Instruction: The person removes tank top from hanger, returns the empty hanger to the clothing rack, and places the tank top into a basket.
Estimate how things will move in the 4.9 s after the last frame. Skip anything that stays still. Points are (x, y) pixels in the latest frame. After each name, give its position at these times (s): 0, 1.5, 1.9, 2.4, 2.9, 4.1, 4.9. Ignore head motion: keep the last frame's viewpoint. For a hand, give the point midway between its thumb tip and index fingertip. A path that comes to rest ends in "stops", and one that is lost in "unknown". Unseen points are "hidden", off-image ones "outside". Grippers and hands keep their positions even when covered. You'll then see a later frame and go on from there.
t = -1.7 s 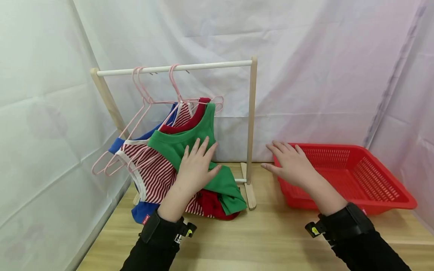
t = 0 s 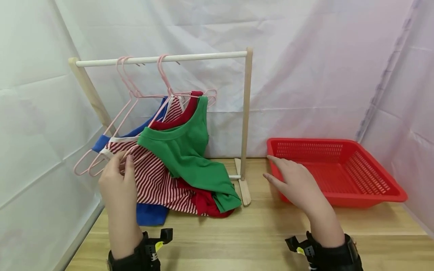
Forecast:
green tank top: (188, 151) (193, 148) (193, 147) (190, 145) (191, 147) (210, 166) (218, 179)
pink plastic hanger: (172, 95) (171, 93) (167, 87) (154, 83) (153, 82) (204, 103) (229, 125)
left hand: (127, 156) (134, 158) (129, 159) (115, 160) (109, 163) (134, 159) (146, 162)
right hand: (268, 168) (266, 173) (266, 173) (268, 171) (273, 168) (285, 155) (285, 153)

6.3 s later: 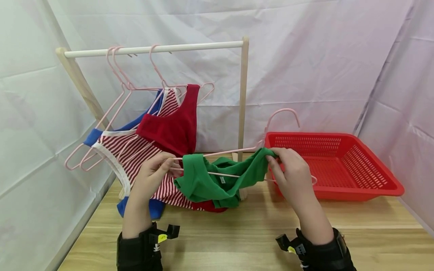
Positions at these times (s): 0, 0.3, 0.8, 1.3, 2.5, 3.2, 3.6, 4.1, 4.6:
green tank top: (217, 183) (217, 184) (217, 189) (220, 183) (222, 181) (222, 189) stops
pink plastic hanger: (262, 144) (261, 144) (251, 150) (265, 143) (275, 139) (256, 149) (255, 149) (244, 144) (224, 134)
left hand: (174, 162) (180, 165) (194, 172) (175, 162) (180, 160) (197, 175) (191, 173) (178, 171) (161, 167)
right hand: (269, 156) (270, 155) (265, 157) (276, 152) (282, 149) (269, 154) (267, 157) (267, 155) (271, 153)

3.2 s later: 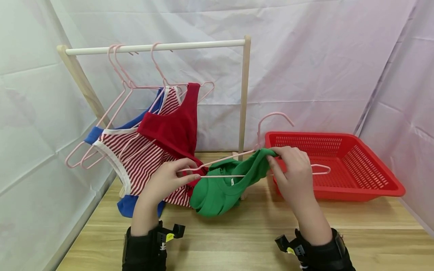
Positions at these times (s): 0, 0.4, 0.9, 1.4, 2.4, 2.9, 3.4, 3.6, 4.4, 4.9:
green tank top: (222, 188) (223, 188) (225, 188) (225, 188) (228, 188) (228, 188) (228, 189) (229, 189) (232, 198) (232, 198)
pink plastic hanger: (257, 148) (256, 148) (245, 143) (225, 134) (210, 131) (205, 130) (202, 129) (200, 129) (180, 112) (158, 96)
left hand: (198, 174) (191, 172) (179, 170) (162, 166) (150, 165) (145, 164) (145, 164) (143, 164) (132, 160) (119, 158)
right hand: (270, 154) (268, 156) (268, 154) (272, 152) (280, 151) (284, 151) (281, 154) (278, 155) (268, 162) (270, 158)

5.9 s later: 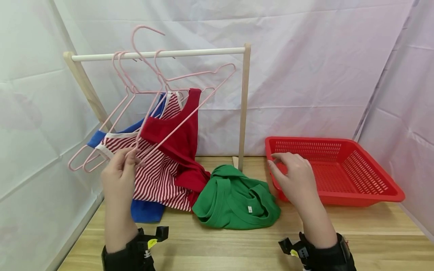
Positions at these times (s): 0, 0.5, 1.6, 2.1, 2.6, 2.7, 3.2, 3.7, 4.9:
green tank top: (234, 200) (234, 200) (234, 200) (234, 200) (234, 200) (234, 200) (224, 199) (224, 198) (233, 199)
pink plastic hanger: (163, 81) (191, 86) (217, 85) stops
left hand: (134, 151) (162, 149) (185, 137) (188, 138) (187, 143) (185, 144) (184, 153) (183, 162) (187, 167)
right hand: (271, 161) (270, 163) (251, 165) (243, 173) (235, 186) (233, 188) (229, 199) (229, 197) (242, 192)

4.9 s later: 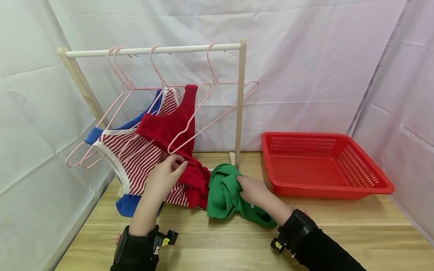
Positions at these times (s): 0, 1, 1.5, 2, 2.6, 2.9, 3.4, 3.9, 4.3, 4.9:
green tank top: (229, 194) (238, 177) (246, 162) (266, 149) (284, 145) (290, 148) (290, 157) (290, 163) (286, 163) (308, 171)
left hand: (185, 163) (189, 160) (197, 157) (208, 157) (210, 159) (210, 160) (211, 163) (211, 164) (212, 165) (207, 162)
right hand: (239, 187) (251, 164) (265, 153) (290, 144) (306, 139) (312, 143) (310, 150) (305, 156) (297, 151) (273, 152)

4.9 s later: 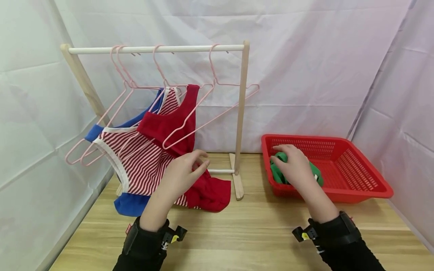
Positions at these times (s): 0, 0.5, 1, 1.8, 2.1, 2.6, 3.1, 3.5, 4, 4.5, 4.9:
green tank top: (309, 173) (297, 167) stops
pink plastic hanger: (167, 85) (167, 85) (167, 85) (167, 85) (167, 85) (167, 85) (168, 86) (166, 82) (164, 80) (173, 87) (173, 94)
left hand: (208, 162) (209, 157) (204, 149) (167, 136) (144, 135) (133, 137) (136, 144) (136, 143) (128, 143) stops
right hand: (274, 153) (255, 157) (248, 158) (242, 166) (240, 168) (239, 169) (239, 169) (239, 170) (241, 170) stops

